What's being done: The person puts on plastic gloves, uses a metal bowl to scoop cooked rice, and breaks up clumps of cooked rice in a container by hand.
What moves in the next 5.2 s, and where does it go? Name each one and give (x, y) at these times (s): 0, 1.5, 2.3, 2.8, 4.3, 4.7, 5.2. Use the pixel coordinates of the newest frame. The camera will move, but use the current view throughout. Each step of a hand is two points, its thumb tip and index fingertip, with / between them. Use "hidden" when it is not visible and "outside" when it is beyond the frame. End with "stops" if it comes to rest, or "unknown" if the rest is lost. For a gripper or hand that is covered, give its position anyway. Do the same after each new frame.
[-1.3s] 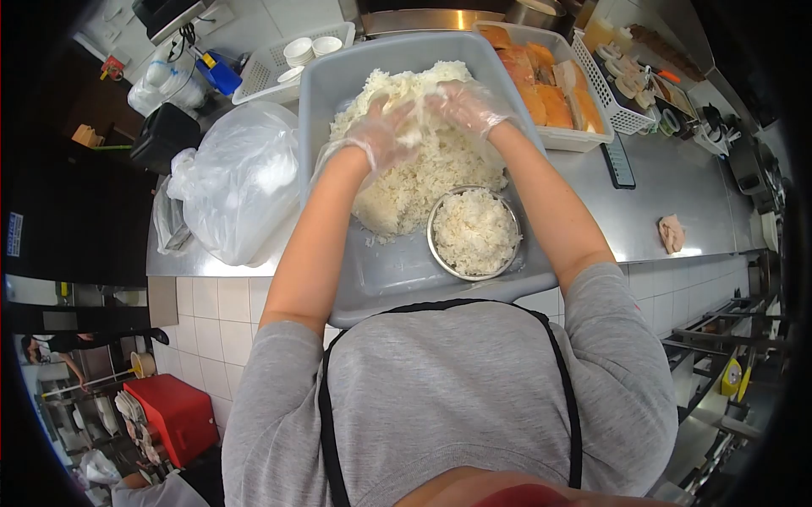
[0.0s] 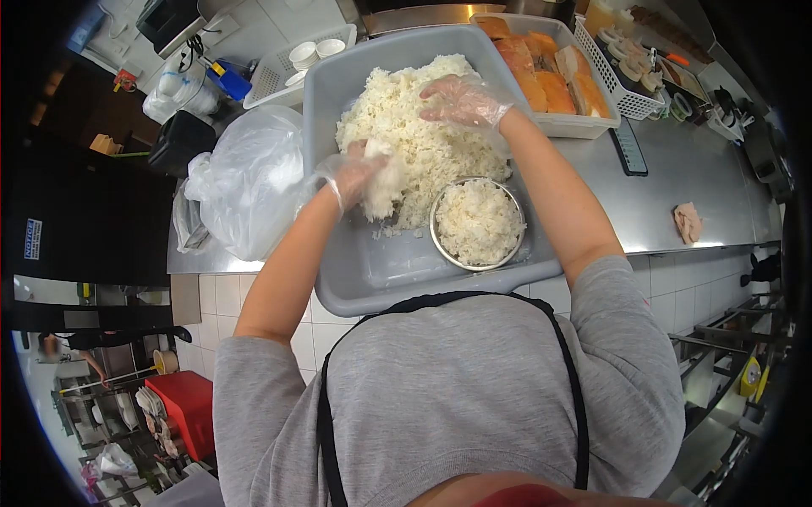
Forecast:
left hand: (382, 159)/(374, 142) (401, 197)/(417, 174) (414, 203)/(422, 184) (377, 113)/(376, 98) (368, 83)/(392, 91) (377, 87)/(396, 91) (402, 107)/(405, 78)
right hand: (422, 116)/(428, 94) (445, 118)/(448, 69) (442, 118)/(444, 70) (416, 106)/(435, 63) (401, 144)/(386, 97) (409, 124)/(397, 93) (411, 103)/(415, 67)

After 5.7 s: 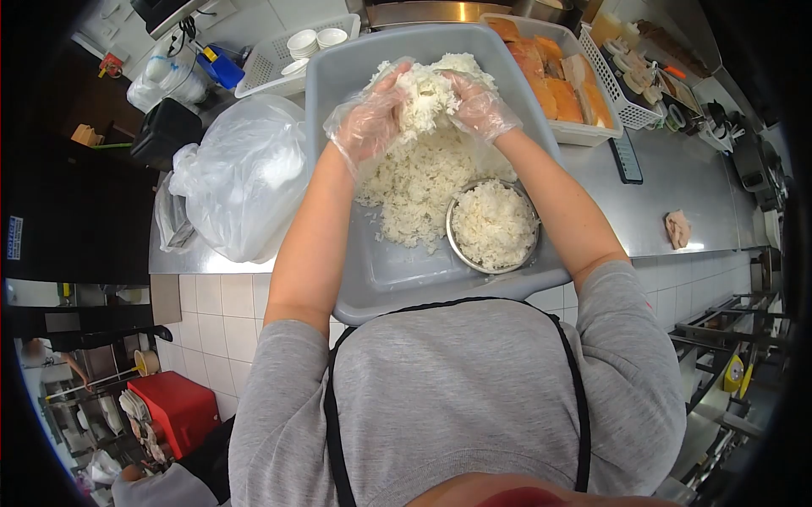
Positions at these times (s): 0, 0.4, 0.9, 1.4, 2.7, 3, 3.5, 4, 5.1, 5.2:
left hand: (409, 92)/(408, 65) (408, 101)/(408, 83) (425, 111)/(416, 89) (426, 105)/(416, 85) (431, 159)/(436, 123) (412, 126)/(418, 108) (438, 139)/(407, 73) (443, 128)/(413, 56) (425, 92)/(423, 76) (426, 96)/(424, 81)
right hand: (446, 106)/(433, 72) (436, 106)/(427, 78) (429, 119)/(415, 80) (425, 107)/(423, 78) (461, 129)/(447, 82) (460, 121)/(457, 72) (440, 94)/(444, 63) (423, 108)/(431, 75) stops

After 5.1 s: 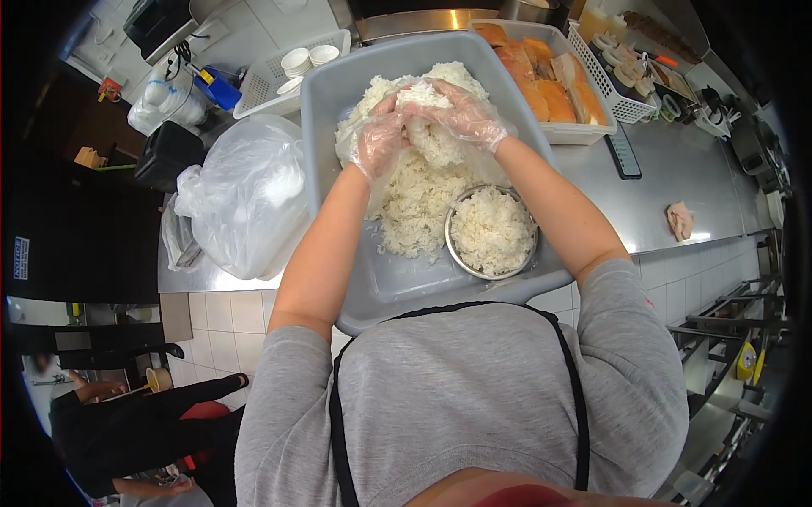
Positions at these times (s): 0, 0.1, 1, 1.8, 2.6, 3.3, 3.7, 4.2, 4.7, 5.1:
left hand: (414, 105)/(412, 89) (416, 108)/(414, 94) (440, 167)/(420, 93) (414, 119)/(408, 106) (392, 115)/(373, 84) (354, 100)/(362, 104) (392, 143)/(390, 117) (401, 124)/(405, 106) (423, 104)/(404, 101) (419, 112)/(397, 99)
right hand: (413, 113)/(424, 83) (413, 115)/(423, 84) (439, 107)/(438, 77) (460, 82)/(465, 66) (427, 156)/(410, 140) (423, 205)/(399, 180) (420, 157)/(403, 152) (423, 89)/(451, 66) (416, 131)/(410, 89) (424, 126)/(416, 102)

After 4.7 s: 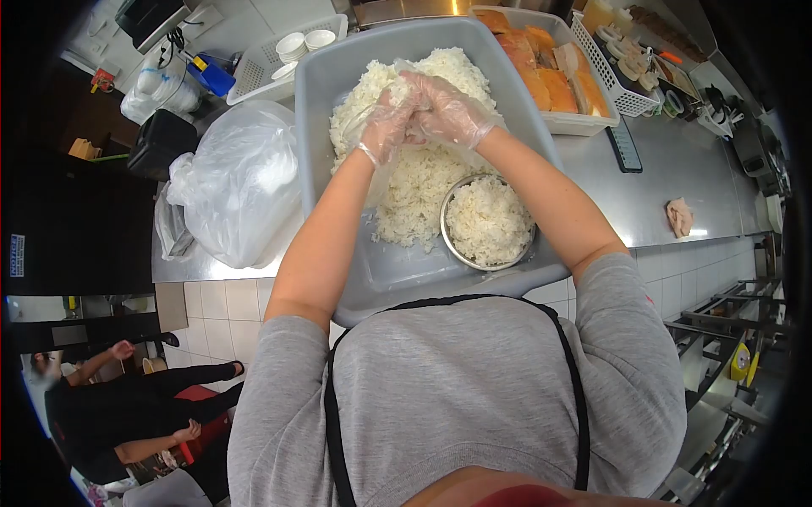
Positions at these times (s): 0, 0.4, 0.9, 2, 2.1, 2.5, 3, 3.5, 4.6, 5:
left hand: (421, 89)/(401, 86) (417, 97)/(394, 84) (421, 107)/(393, 81) (388, 110)/(365, 98) (374, 118)/(354, 108) (359, 175)/(361, 150) (360, 187)/(372, 168) (387, 134)/(364, 123) (397, 91)/(386, 101) (397, 121)/(384, 81)
right hand: (413, 117)/(407, 74) (422, 112)/(414, 87) (425, 106)/(426, 83) (438, 72)/(433, 58) (440, 72)/(434, 57) (429, 91)/(429, 65) (410, 147)/(408, 117) (399, 173)/(385, 110) (421, 124)/(398, 90) (416, 105)/(423, 76)

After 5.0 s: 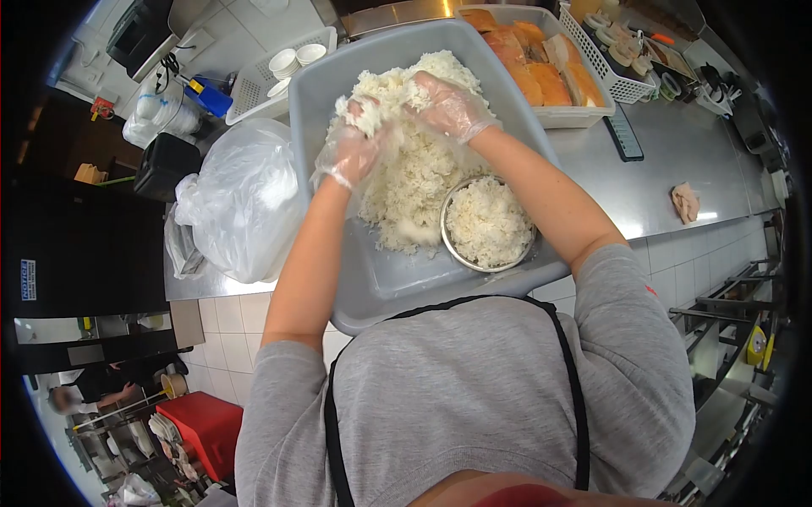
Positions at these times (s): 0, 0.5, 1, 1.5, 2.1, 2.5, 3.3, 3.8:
left hand: (390, 130)/(374, 92) (417, 289)/(440, 262) (384, 293)/(396, 287) (378, 104)/(383, 102) (399, 117)/(392, 105) (380, 110)/(371, 94) (371, 115)/(352, 92) (368, 103)/(366, 110)
right hand: (408, 113)/(413, 83) (419, 139)/(411, 105) (420, 136)/(413, 107) (389, 126)/(378, 91) (400, 97)/(409, 88) (429, 75)/(431, 47) (428, 170)/(394, 134) (406, 119)/(401, 100)

